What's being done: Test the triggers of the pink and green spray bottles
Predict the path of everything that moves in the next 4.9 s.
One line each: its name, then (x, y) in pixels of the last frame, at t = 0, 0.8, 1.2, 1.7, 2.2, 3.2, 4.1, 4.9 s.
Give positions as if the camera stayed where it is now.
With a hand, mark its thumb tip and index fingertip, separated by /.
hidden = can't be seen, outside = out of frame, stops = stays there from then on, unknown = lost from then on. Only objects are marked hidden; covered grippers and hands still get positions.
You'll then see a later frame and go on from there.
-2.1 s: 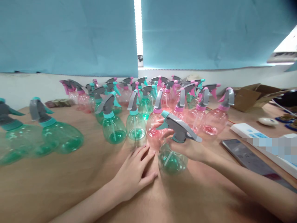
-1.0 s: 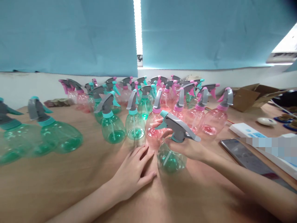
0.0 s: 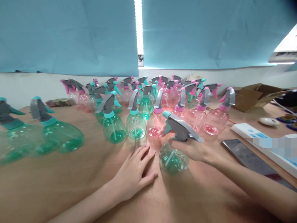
right hand: (171, 140)/(164, 134) (167, 139)/(157, 122) (169, 139)/(156, 125) (168, 138)/(157, 126) (169, 139)/(159, 128) (168, 138)/(156, 120) (169, 138)/(160, 130) (168, 139)/(162, 132)

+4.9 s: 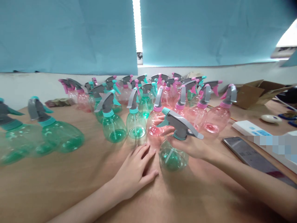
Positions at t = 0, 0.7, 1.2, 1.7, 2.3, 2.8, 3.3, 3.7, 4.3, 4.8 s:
green spray bottle: (175, 149) (177, 149) (177, 149) (173, 148) (157, 154) (118, 168) (90, 148) (92, 143) (93, 131) (87, 133)
green spray bottle: (113, 125) (113, 125) (113, 125) (113, 125) (113, 125) (113, 125) (113, 125) (113, 125) (112, 130) (111, 145)
left hand: (156, 172)/(157, 151) (157, 172)/(157, 151) (156, 171)/(156, 151) (156, 171)/(157, 152) (155, 182)/(148, 150) (119, 185)/(104, 157) (85, 163)/(72, 144) (88, 144)/(77, 136) (89, 131)/(83, 121) (75, 135)/(66, 121)
right hand: (169, 137)/(162, 130) (174, 138)/(170, 133) (172, 139)/(159, 125) (168, 139)/(154, 122) (146, 146)/(132, 119) (77, 172)/(75, 142) (98, 143)/(108, 131) (99, 129)/(114, 115) (100, 126)/(111, 122) (102, 148)/(106, 133)

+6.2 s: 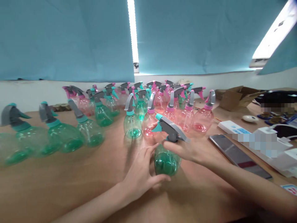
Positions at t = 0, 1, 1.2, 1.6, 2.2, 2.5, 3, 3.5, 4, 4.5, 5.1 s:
left hand: (169, 180)/(160, 144) (154, 173)/(153, 149) stops
right hand: (166, 143)/(167, 140) (161, 142)/(144, 125) (161, 142)/(143, 124) (160, 143)/(143, 124) (160, 143)/(144, 130) (161, 143)/(145, 129) (163, 142)/(154, 140) (160, 143)/(146, 128) (159, 140)/(145, 125) (155, 139)/(150, 138) (156, 140)/(148, 134)

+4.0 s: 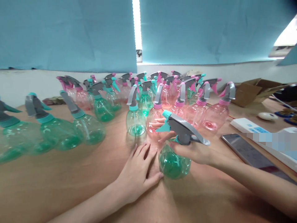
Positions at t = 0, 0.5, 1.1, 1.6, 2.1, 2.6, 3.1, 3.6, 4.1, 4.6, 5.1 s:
right hand: (169, 141)/(151, 123) (164, 140)/(157, 138) (165, 141)/(155, 133) (169, 142)/(157, 136) (174, 144)/(165, 139) (168, 142)/(162, 142) (168, 142)/(164, 147) (170, 141)/(152, 131) (171, 143)/(151, 127) (173, 144)/(162, 140) (173, 143)/(156, 131)

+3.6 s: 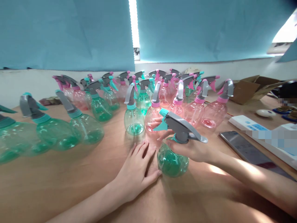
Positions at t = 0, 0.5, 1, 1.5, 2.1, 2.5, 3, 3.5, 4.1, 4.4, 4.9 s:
right hand: (167, 140)/(149, 129) (169, 141)/(149, 125) (171, 143)/(160, 139) (171, 141)/(154, 130) (168, 142)/(151, 127) (168, 141)/(150, 128) (170, 142)/(150, 129) (170, 145)/(153, 131) (169, 142)/(151, 125) (168, 141)/(152, 124) (161, 139)/(147, 125)

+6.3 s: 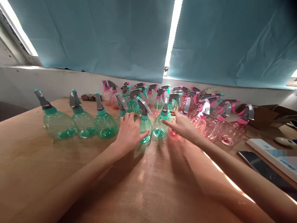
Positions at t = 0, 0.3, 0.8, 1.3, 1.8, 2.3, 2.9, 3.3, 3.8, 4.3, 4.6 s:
green spray bottle: (161, 124) (160, 124) (163, 128) (172, 160) (200, 170) (205, 156) (198, 151) stops
left hand: (148, 130)/(142, 119) (147, 127)/(140, 116) (148, 129)/(142, 117) (176, 181)/(166, 145) (217, 203)/(199, 163) (195, 177)/(191, 150) (183, 169)/(177, 150) stops
right hand: (163, 120)/(168, 112) (160, 115)/(163, 115) (162, 121)/(164, 120) (181, 156)/(178, 152) (202, 163)/(195, 141) (202, 140)/(195, 129) (197, 138)/(189, 130) (195, 136)/(185, 124) (195, 137)/(184, 127) (196, 138)/(188, 134) (194, 137)/(185, 121)

